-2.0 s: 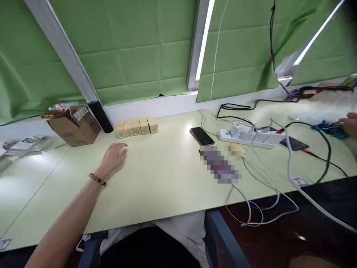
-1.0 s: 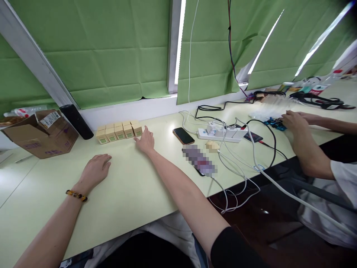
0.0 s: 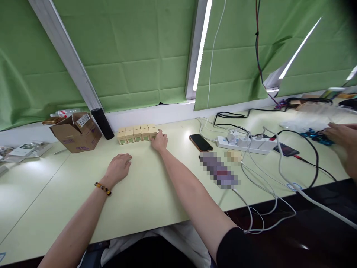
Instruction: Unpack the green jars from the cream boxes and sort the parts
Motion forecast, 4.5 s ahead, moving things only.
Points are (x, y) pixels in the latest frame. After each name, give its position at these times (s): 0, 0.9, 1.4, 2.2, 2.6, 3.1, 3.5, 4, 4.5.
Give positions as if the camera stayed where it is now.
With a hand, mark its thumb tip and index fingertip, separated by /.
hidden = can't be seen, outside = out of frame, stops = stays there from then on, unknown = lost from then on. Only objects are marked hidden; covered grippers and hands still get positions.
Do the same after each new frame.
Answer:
cream cardboard box with green label: (153, 132) (147, 153) (144, 159) (142, 159) (141, 156) (146, 159) stops
left hand: (130, 162)/(133, 159) (134, 161)/(136, 148) (132, 166)/(138, 151) (150, 165)/(138, 155) (142, 161)/(138, 151) (144, 166)/(146, 155) (144, 166)/(148, 155) (146, 166)/(149, 156) (148, 165)/(147, 155)
right hand: (152, 139)/(158, 130) (147, 159)/(152, 153) (151, 161)/(149, 151) (155, 162)/(150, 148) (153, 156)/(152, 147) (149, 164)/(145, 149) (150, 165)/(147, 149) (151, 166)/(147, 148) (155, 160)/(151, 146)

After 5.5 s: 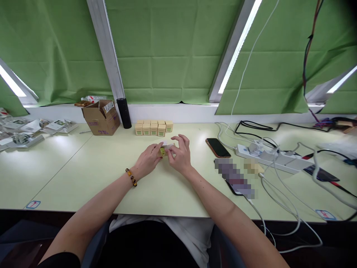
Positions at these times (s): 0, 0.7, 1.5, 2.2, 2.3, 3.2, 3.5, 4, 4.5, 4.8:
cream cardboard box with green label: (163, 149) (164, 150) (153, 140) (154, 141) (155, 142) (162, 142) (162, 142) (160, 143) (160, 143) (163, 141)
small green jar with white cap: (163, 151) (164, 153) (174, 145) (171, 148) hidden hidden hidden hidden hidden hidden
left hand: (161, 156)/(164, 142) (161, 157)/(165, 144) (152, 148)/(151, 133) (147, 139)/(150, 136) (148, 139)/(152, 137) (159, 150)/(158, 138) (159, 150)/(158, 139) (158, 149)/(158, 140) (159, 152)/(158, 140) (157, 158)/(159, 141)
right hand: (167, 150)/(167, 154) (165, 152)/(164, 152) (178, 140)/(178, 142) (172, 142)/(171, 139) (166, 144)/(167, 139) (166, 145)/(163, 144) (165, 145)/(164, 143) (163, 147)/(162, 143) (163, 147)/(162, 143) (167, 143)/(163, 142)

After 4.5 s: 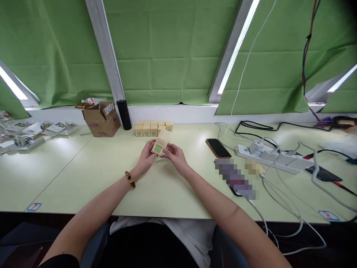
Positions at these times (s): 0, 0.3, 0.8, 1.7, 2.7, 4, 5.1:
left hand: (159, 153)/(158, 141) (158, 159)/(159, 142) (161, 151)/(158, 141) (160, 151)/(157, 141) (162, 152)/(158, 142) (161, 151)/(159, 144) (144, 148)/(148, 151)
right hand: (163, 148)/(162, 144) (167, 144)/(163, 144) (166, 146)/(164, 143) (164, 148)/(163, 142) (165, 146)/(164, 144) (165, 146)/(163, 143) (156, 156)/(158, 154)

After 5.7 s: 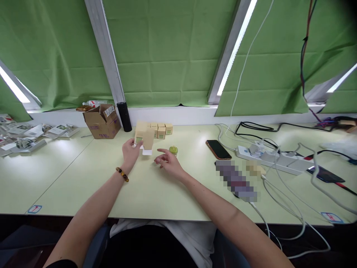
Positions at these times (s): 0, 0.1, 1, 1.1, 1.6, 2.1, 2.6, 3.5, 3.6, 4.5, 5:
cream cardboard box with green label: (144, 138) (141, 140) (131, 149) stops
small green jar with white cap: (173, 150) (173, 150) (173, 150) (173, 150) (173, 150) (172, 151) (162, 156) (159, 149) (158, 149) (162, 151) (157, 149)
clear plastic jar cover: hidden hidden hidden hidden hidden hidden (162, 161) (159, 155) (158, 155) (164, 155) (159, 153)
left hand: (141, 141)/(139, 143) (138, 141)/(135, 141) (129, 151)/(132, 149) (129, 152)/(131, 150) (128, 148)/(130, 145) (153, 154)/(157, 149) (161, 154)/(162, 152) (160, 154)/(160, 146) (160, 153)/(157, 146) (160, 155)/(160, 145) (158, 152)/(154, 145)
right hand: (156, 159)/(156, 151) (155, 161)/(155, 155) (155, 166)/(152, 163) (155, 166)/(152, 163) (162, 156)/(159, 156) (173, 158)/(172, 145) (161, 163)/(161, 153) (165, 151)/(165, 148) (163, 152)/(162, 147) (165, 149)/(166, 153) (161, 156)/(165, 148)

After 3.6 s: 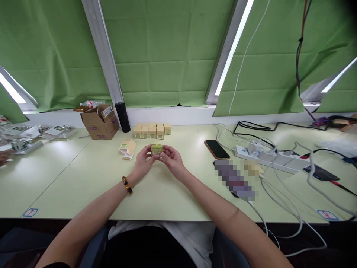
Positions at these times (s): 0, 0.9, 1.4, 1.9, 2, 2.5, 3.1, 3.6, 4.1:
small green jar with white cap: (157, 150) (160, 152) (155, 149) (156, 153) (157, 154) (155, 156) (144, 149) (145, 152) (145, 152)
clear plastic jar cover: (157, 156) (163, 155) (157, 153) (157, 158) (157, 159) (156, 161) (158, 155) (160, 153) (164, 146)
left hand: (158, 154)/(155, 146) (159, 155)/(158, 146) (156, 152)/(153, 146) (155, 153)/(152, 151) (152, 150)/(152, 149) (154, 152)/(153, 154) (140, 146)/(140, 149) (142, 149)/(142, 150) (142, 150)/(142, 150)
right hand: (161, 153)/(161, 148) (164, 149)/(164, 154) (159, 156)/(163, 148) (154, 161)/(157, 153) (155, 161)/(156, 153) (153, 163)/(155, 154) (156, 159)/(158, 148) (160, 158)/(163, 147) (170, 144)/(166, 150)

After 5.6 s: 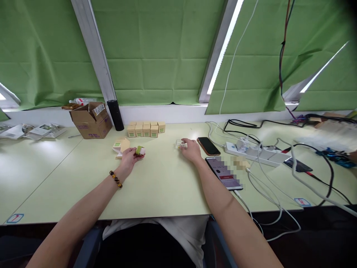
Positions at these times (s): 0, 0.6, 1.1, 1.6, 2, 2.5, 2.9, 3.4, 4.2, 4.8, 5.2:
small green jar with white cap: (140, 150) (140, 150) (142, 150) (149, 157) (152, 153) stops
left hand: (136, 149)/(136, 149) (135, 149)/(136, 149) (141, 150)/(145, 148) (149, 155)/(153, 155) (147, 149)/(150, 148) (154, 155)/(154, 148) (148, 151)/(156, 152) (148, 151)/(150, 148) (150, 156)/(154, 150) (152, 158)/(157, 149) (149, 156)/(155, 149)
right hand: (182, 146)/(181, 140) (182, 147)/(181, 137) (150, 160)/(146, 147) (150, 161)/(146, 151) (149, 159)/(149, 149) (152, 157)/(152, 146) (152, 156)/(154, 144) (154, 153)/(159, 141) (153, 150)/(151, 148) (153, 152)/(152, 149) (153, 153)/(150, 147)

